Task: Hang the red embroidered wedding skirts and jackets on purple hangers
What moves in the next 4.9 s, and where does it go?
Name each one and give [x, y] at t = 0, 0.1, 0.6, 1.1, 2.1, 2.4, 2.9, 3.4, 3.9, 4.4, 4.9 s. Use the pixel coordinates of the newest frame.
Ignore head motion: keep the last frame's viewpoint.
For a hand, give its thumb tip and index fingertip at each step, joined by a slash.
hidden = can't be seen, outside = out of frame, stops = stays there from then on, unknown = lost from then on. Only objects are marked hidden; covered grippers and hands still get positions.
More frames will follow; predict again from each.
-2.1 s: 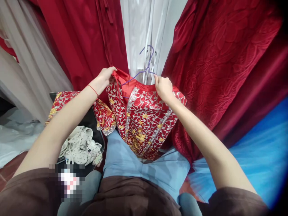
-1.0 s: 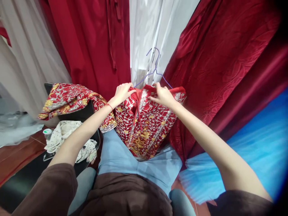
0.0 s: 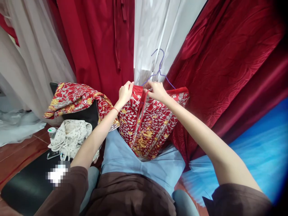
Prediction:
red embroidered skirt: [149, 123] [149, 123] [148, 123] [147, 121] [153, 116] [152, 116] [150, 115] [150, 116] [150, 114] [148, 116] [147, 116]
left hand: [133, 82]/[133, 88] [133, 82]/[133, 89] [134, 82]/[133, 88] [131, 82]/[131, 88] [132, 79]/[133, 83] [135, 84]/[134, 84] [138, 127]/[136, 126] [137, 126]/[137, 127] [138, 122]/[137, 124] [140, 122]/[139, 126] [142, 112]/[139, 114]
right hand: [146, 89]/[143, 88] [144, 92]/[143, 92] [142, 67]/[141, 73] [135, 71]/[137, 76] [138, 115]/[137, 118] [139, 120]/[138, 124] [138, 121]/[139, 126] [138, 123]/[138, 127] [138, 108]/[137, 112] [141, 96]/[139, 98] [143, 95]/[142, 100]

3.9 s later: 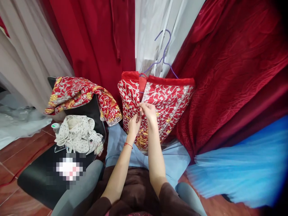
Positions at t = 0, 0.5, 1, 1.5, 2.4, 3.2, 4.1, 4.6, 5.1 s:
red embroidered skirt: [154, 108] [151, 110] [151, 110] [151, 113] stops
left hand: [140, 117]/[140, 119] [143, 117]/[142, 121] [145, 107]/[142, 109] [142, 99]/[144, 96] unknown
right hand: [140, 102]/[140, 107] [143, 88]/[141, 92] [146, 87]/[144, 93] [144, 87]/[143, 92] [151, 83]/[152, 90] [185, 80]/[184, 84] [142, 98]/[139, 98] [140, 96]/[143, 100] [140, 88]/[139, 95]

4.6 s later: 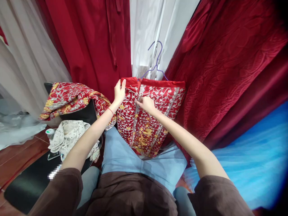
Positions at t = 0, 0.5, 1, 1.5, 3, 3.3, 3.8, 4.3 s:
left hand: [125, 78]/[127, 83] [125, 80]/[127, 84] [134, 101]/[131, 100] [134, 104]/[134, 106] [139, 103]/[137, 106] [140, 114]/[140, 121] [143, 113]/[145, 114] [146, 116]/[150, 119]
right hand: [136, 101]/[138, 104] [136, 92]/[135, 99] [137, 95]/[136, 98] [135, 101]/[135, 103] [130, 76]/[134, 78] [137, 90]/[136, 90] [149, 125]/[148, 124] [153, 124]/[150, 123]

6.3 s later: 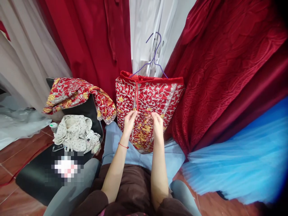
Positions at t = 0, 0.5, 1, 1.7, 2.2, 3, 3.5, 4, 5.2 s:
left hand: [137, 111]/[139, 114] [145, 118]/[147, 117] [140, 100]/[143, 105] [135, 109]/[131, 115] [133, 110]/[131, 115] [126, 110]/[128, 112] [129, 110]/[131, 114] [132, 110]/[133, 112] [129, 91]/[128, 89]
right hand: [152, 113]/[148, 117] [144, 115]/[143, 116] [146, 115]/[145, 118] [147, 119]/[149, 117] [130, 101]/[130, 100] [130, 104]/[128, 103] [140, 102]/[137, 102] [135, 106]/[132, 105] [155, 92]/[158, 93]

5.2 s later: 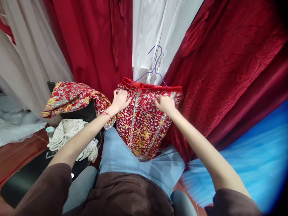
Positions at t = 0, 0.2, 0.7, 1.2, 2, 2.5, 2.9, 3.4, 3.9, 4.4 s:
left hand: [130, 98]/[129, 96] [137, 92]/[136, 92] [126, 87]/[126, 87] [129, 92]/[129, 94] [143, 99]/[142, 98] [137, 92]/[135, 94] [132, 88]/[132, 90] [129, 84]/[128, 85] [125, 89]/[125, 88] [127, 87]/[126, 86]
right hand: [155, 100]/[158, 101] [138, 96]/[139, 96] [150, 90]/[148, 92] [147, 100]/[147, 101] [139, 93]/[136, 94] [138, 91]/[139, 93] [143, 91]/[141, 89] [144, 87]/[142, 84] [150, 93]/[149, 85] [153, 95]/[151, 93]

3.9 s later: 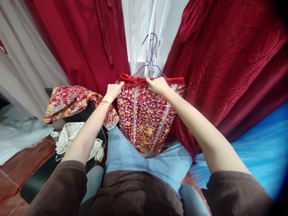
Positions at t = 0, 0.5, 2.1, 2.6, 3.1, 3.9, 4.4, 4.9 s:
red embroidered skirt: [147, 115] [147, 117] [148, 116] [145, 115] [139, 113] [139, 113] [139, 113] [149, 110]
red embroidered jacket: [76, 100] [76, 100] [76, 100] [76, 100] [78, 101] [106, 128] [95, 126] [107, 112]
left hand: [122, 86]/[123, 84] [124, 83]/[123, 82] [123, 79]/[123, 73] [85, 100]/[77, 97] [70, 111]/[78, 115] [103, 119]/[106, 118] [100, 110]/[96, 106] [107, 97]/[103, 97]
right hand: [149, 86]/[147, 78] [152, 88]/[151, 86] [176, 83]/[177, 79] [146, 110]/[144, 99] [133, 140]/[132, 141] [123, 112]/[125, 111] [87, 104]/[98, 108] [117, 80]/[122, 75]

